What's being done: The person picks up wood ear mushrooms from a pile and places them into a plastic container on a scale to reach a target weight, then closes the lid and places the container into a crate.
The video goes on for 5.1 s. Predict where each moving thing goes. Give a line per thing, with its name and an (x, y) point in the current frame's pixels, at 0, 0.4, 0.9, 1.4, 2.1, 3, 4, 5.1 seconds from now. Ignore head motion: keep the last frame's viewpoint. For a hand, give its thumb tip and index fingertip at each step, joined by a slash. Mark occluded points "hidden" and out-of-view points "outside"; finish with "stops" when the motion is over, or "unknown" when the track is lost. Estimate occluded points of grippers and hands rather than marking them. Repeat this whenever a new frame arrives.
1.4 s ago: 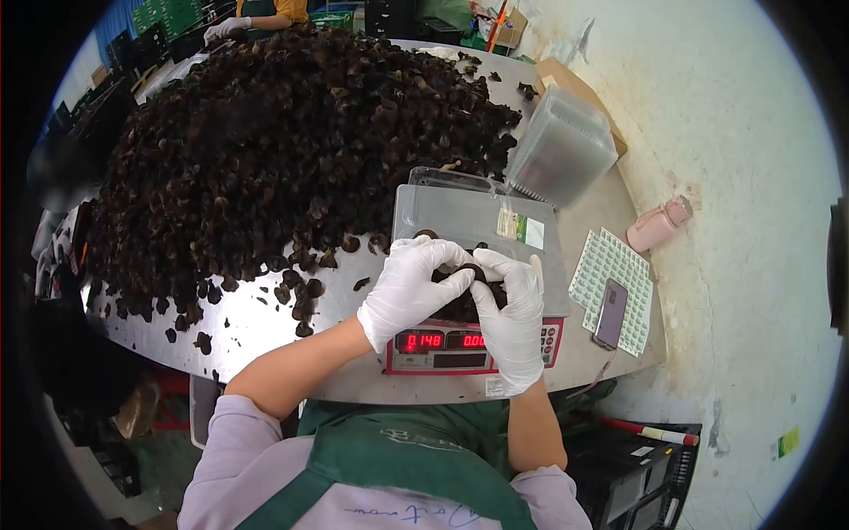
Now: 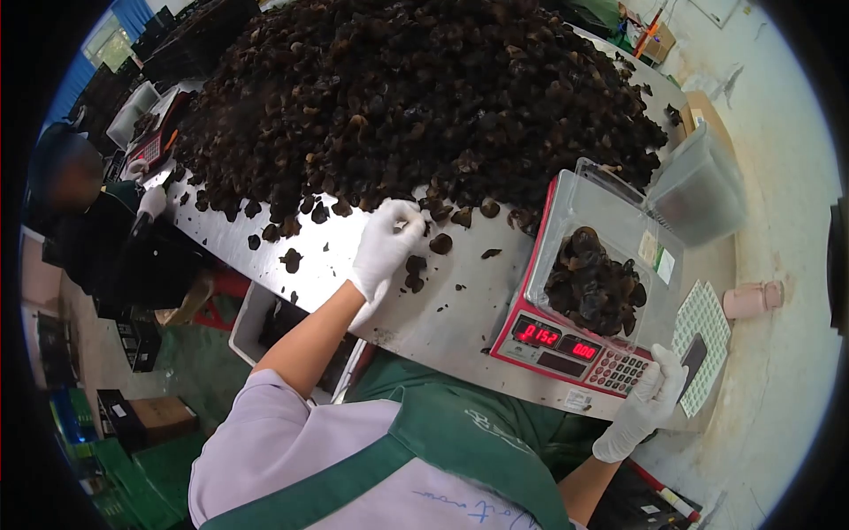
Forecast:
round wood ear mushroom piece: (440, 244) (440, 244) (443, 246) (621, 284) hidden hidden hidden hidden
curled wood ear mushroom piece: (415, 265) (415, 265) hidden hidden hidden (417, 277) (544, 227) hidden
left hand: (422, 224)/(419, 224) (439, 216)/(434, 207) (440, 247)/(439, 237) (613, 282)/(634, 273) (498, 243)/(505, 236) (421, 281)/(421, 266) (559, 243)/(582, 225) (507, 286)/(515, 261)
right hand: (653, 364)/(658, 351) (658, 356)/(661, 342) (656, 363)/(658, 352) (652, 371)/(657, 361) (659, 372)/(666, 361) (661, 368)/(662, 355) (641, 365)/(652, 358) (721, 353)/(725, 339)

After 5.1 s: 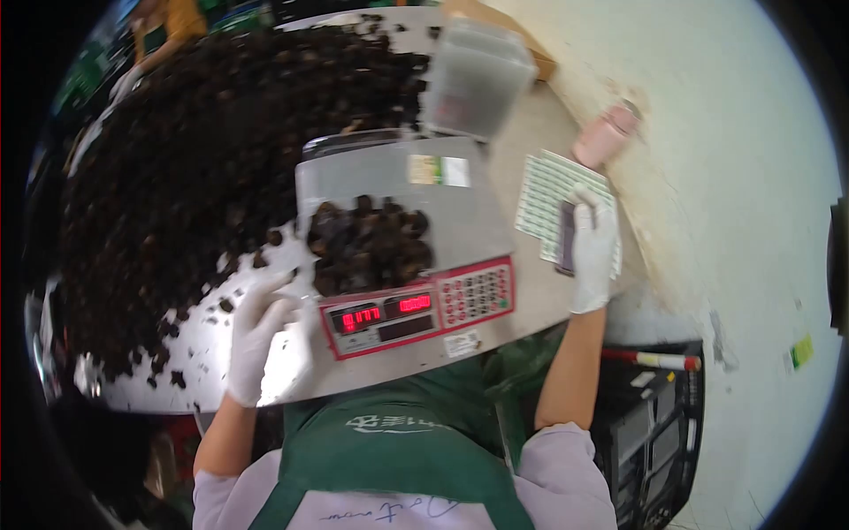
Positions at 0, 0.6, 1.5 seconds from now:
left hand: (283, 302)/(284, 276) (312, 277)/(300, 244) (310, 273)/(315, 260)
right hand: (579, 207)/(576, 191) (453, 142)/(436, 144) (440, 266)/(454, 241)

